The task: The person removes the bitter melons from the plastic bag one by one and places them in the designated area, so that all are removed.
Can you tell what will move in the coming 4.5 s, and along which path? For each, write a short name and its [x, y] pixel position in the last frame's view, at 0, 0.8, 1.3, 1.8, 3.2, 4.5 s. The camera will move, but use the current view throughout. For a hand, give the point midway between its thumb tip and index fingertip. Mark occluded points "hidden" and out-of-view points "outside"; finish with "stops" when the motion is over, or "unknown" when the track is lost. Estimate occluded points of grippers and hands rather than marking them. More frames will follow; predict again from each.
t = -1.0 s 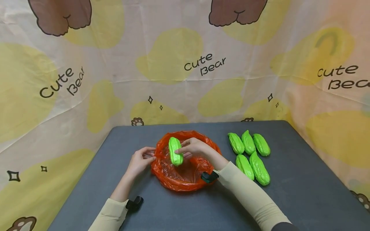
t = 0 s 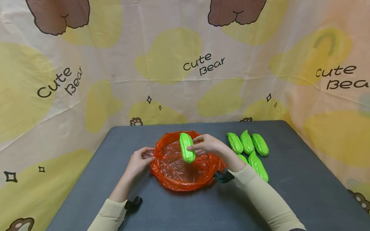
green bitter melon: [187, 148] [203, 145] [214, 145] [224, 145] [250, 146] [274, 159]
right hand: [188, 145] [205, 142] [216, 142] [226, 141] [253, 144] [277, 156]

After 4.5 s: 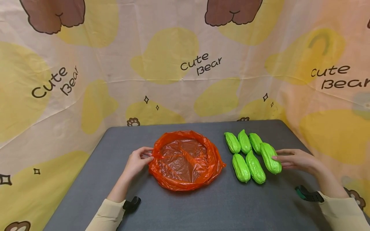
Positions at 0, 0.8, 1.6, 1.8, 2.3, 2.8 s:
green bitter melon: [271, 158] [272, 168] [269, 169] [268, 169] [268, 169] hidden
right hand: [274, 155] [275, 165] [272, 166] stops

